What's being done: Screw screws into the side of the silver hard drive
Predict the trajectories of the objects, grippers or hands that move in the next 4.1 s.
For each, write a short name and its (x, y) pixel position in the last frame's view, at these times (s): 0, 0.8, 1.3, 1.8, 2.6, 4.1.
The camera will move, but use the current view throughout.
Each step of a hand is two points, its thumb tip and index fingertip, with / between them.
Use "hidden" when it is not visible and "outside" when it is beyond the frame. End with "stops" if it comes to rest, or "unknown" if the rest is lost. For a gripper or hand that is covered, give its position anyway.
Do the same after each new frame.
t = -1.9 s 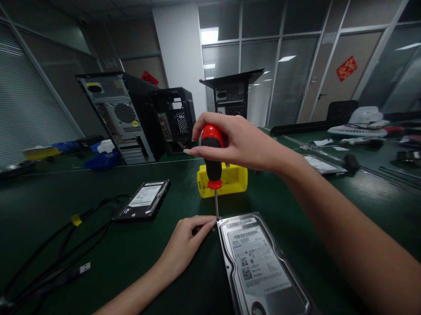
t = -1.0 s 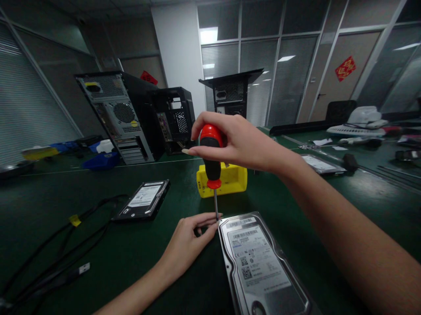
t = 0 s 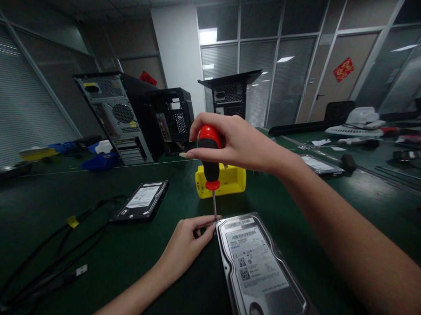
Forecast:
right hand: (188, 158)/(192, 142) (192, 151)/(186, 141) (193, 150)/(187, 139) (188, 152)/(184, 142) (192, 148)/(189, 138) (186, 155)/(187, 140)

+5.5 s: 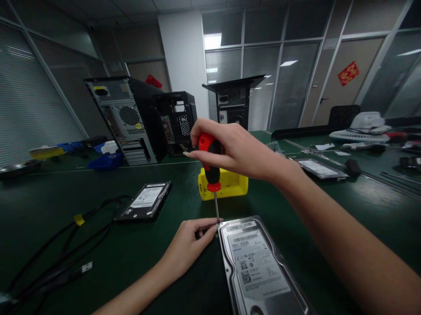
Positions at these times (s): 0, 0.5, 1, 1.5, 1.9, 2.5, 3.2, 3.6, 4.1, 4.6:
left hand: (219, 225)/(225, 219) (222, 226)/(227, 222) (223, 221)/(227, 232) (222, 222)/(228, 227) (224, 223)/(229, 221) (217, 221)/(221, 218) (215, 221)/(217, 212) (215, 222)/(217, 211) (215, 221)/(217, 211) (215, 221)/(215, 207)
right hand: (192, 157)/(194, 147) (184, 160)/(187, 146) (184, 158)/(187, 145) (185, 158)/(187, 142) (191, 152)/(188, 137) (196, 150)/(193, 142) (191, 154)/(192, 142) stops

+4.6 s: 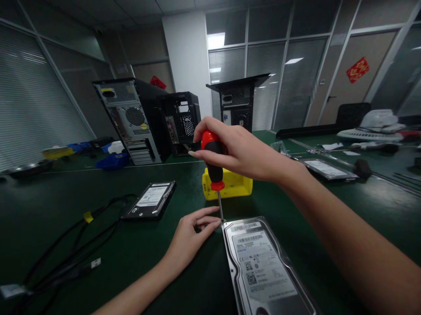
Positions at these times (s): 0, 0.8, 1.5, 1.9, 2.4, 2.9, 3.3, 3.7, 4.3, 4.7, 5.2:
right hand: (198, 155)/(195, 142) (197, 156)/(198, 144) (195, 152)/(201, 141) (197, 152)/(203, 142) (197, 152)/(202, 141) (197, 152)/(203, 141) (197, 152)/(201, 140) (203, 153)/(199, 143) (193, 163)/(193, 143) (193, 161)/(195, 143) (192, 159)/(194, 142)

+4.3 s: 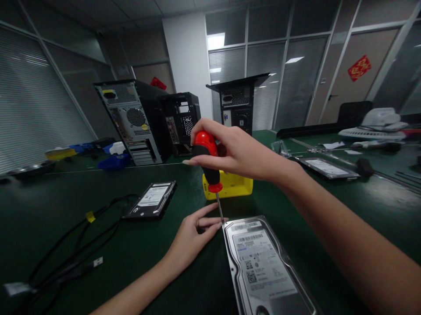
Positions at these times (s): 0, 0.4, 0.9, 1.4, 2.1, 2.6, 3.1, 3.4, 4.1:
right hand: (192, 164)/(192, 144) (193, 161)/(195, 143) (191, 159)/(194, 142) (191, 160)/(195, 141) (197, 154)/(197, 142) (190, 162)/(200, 143) (201, 147)/(199, 145) (194, 152)/(195, 142) (196, 153)/(199, 144)

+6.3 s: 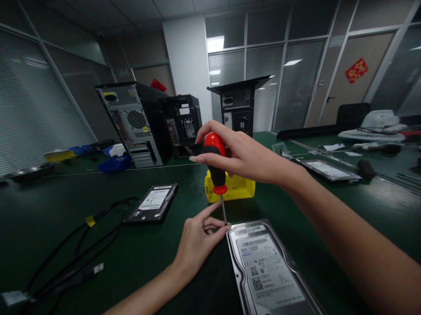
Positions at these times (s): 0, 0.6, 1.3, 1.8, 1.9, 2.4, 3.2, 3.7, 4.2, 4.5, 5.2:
red and black screwdriver: (218, 177) (223, 176) (225, 177) (226, 177) (226, 176) (224, 180) (225, 181) (227, 179) (226, 179) (224, 178) (228, 178)
left hand: (230, 225)/(221, 203) (228, 226)/(218, 201) (224, 226)/(223, 208) (225, 228)/(226, 211) stops
right hand: (199, 161)/(197, 144) (207, 161)/(206, 145) (215, 147)/(202, 147) (203, 159)/(208, 149) (204, 158)/(205, 146) (205, 158)/(204, 149) (214, 154)/(204, 155) (206, 156)/(213, 154) (207, 152)/(213, 148) (208, 153)/(203, 146) (212, 147)/(215, 147)

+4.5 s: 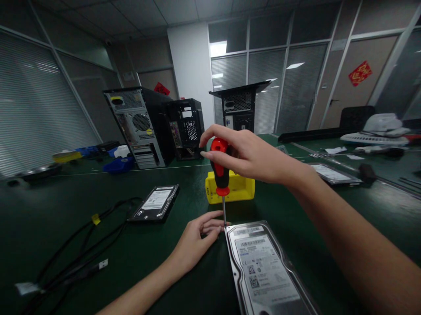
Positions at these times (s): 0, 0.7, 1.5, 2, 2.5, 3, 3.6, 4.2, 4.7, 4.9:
right hand: (207, 156)/(203, 149) (210, 151)/(214, 150) (206, 153)/(207, 149) (207, 156)/(207, 145) (209, 151)/(205, 151) (222, 151)/(221, 152) (213, 156)/(211, 152) (212, 149)/(215, 151) (210, 155)/(210, 146) (211, 152)/(214, 147)

